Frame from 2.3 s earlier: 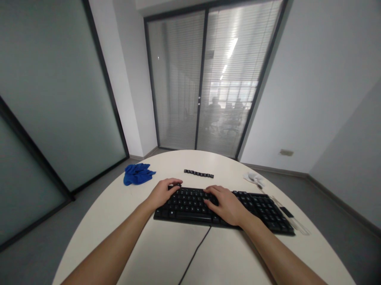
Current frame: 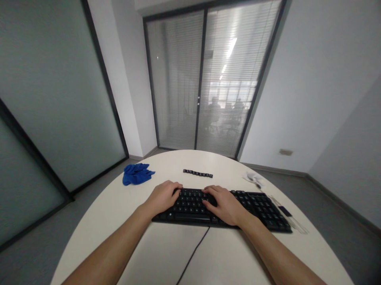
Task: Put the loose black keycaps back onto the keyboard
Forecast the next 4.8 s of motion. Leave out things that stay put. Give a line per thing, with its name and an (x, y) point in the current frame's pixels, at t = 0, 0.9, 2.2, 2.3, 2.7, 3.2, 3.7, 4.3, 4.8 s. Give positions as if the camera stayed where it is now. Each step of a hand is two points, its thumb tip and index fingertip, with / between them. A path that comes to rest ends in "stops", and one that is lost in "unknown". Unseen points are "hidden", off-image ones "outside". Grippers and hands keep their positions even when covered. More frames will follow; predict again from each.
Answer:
black keycap: (185, 171) (185, 171) (183, 177) (185, 181) (185, 186) (185, 188) (186, 189) hidden hidden
left hand: (179, 191)/(184, 189) (183, 191)/(184, 194) (183, 178)/(184, 177) (184, 182)/(185, 181) (185, 186)/(187, 186) (186, 189)/(188, 188) (187, 190)/(189, 190) (189, 197)/(189, 188) (189, 198)/(187, 187)
right hand: (204, 202)/(202, 194) (205, 201)/(203, 194) (205, 202)/(203, 194) (205, 202)/(203, 194) (204, 202)/(202, 194) (204, 201)/(202, 194) (204, 201)/(202, 194) (204, 200)/(202, 193) (198, 178)/(198, 177)

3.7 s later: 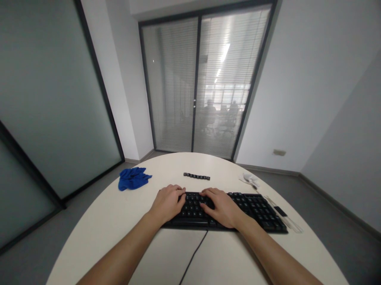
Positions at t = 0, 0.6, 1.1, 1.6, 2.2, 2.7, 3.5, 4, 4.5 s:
black keycap: (185, 174) (185, 174) (185, 174) (184, 173) (188, 178) (189, 190) stops
left hand: (185, 194)/(187, 193) (188, 201)/(187, 191) stops
right hand: (202, 204)/(200, 197) (202, 203)/(200, 197) (196, 180)/(196, 180) (184, 175)/(184, 173) (189, 182)/(187, 180) (190, 192)/(187, 190) (190, 193)/(187, 192) (191, 192)/(188, 194) (191, 193)/(189, 195)

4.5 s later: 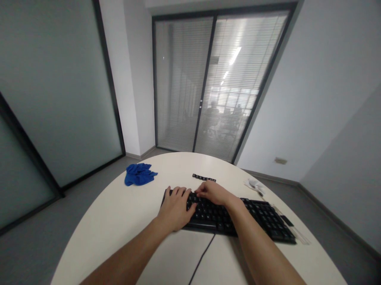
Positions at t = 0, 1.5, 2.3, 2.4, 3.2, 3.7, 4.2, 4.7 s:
black keycap: (194, 176) (198, 179) (202, 192) stops
right hand: (198, 195)/(196, 196) (199, 182)/(198, 181) (202, 193)/(199, 192) (202, 193)/(199, 191) (201, 196)/(199, 193) (202, 194)/(200, 193) (202, 196)/(200, 196) (202, 191)/(200, 193)

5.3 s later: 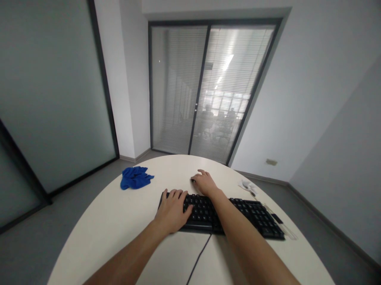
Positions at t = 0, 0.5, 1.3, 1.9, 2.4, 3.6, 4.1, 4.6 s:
black keycap: (193, 180) (195, 183) (204, 194) stops
right hand: (195, 182)/(191, 181) (196, 185)/(193, 182) (205, 199)/(199, 191) (204, 196)/(202, 194) (201, 194)/(201, 196) (203, 198)/(200, 196) stops

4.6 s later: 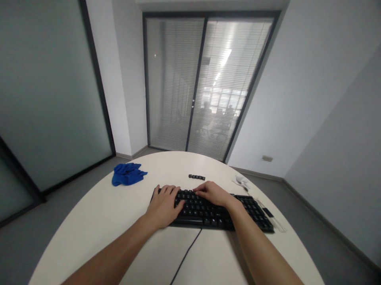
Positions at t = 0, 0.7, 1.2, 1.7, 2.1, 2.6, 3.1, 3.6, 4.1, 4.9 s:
black keycap: (190, 176) (189, 177) (196, 179) (198, 189) (198, 190) (198, 191) (199, 192) (199, 192) (199, 193) hidden
right hand: (196, 193)/(192, 193) (191, 178)/(187, 178) (198, 181)/(193, 179) (201, 192)/(195, 190) (203, 193)/(195, 193) (203, 193)/(195, 192) (202, 194)/(198, 192) (201, 195)/(198, 192) (202, 195)/(199, 192) (201, 183)/(199, 180)

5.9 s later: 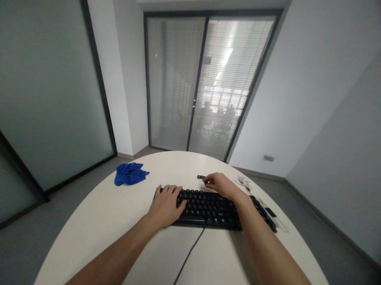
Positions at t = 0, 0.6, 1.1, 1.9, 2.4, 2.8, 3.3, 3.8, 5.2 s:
black keycap: (205, 181) (208, 189) (208, 190) (207, 190) hidden hidden hidden hidden hidden
black keycap: (199, 177) (199, 177) (199, 177) (199, 177) (199, 177) (198, 176) (205, 178) (211, 191) (212, 192)
right hand: (206, 185)/(203, 182) (211, 193)/(205, 190) (211, 193)/(206, 191) (212, 193)/(205, 191) (206, 180)/(202, 175) (200, 178)/(198, 176) (206, 179)/(204, 176) (213, 193)/(208, 192) (215, 195)/(211, 193)

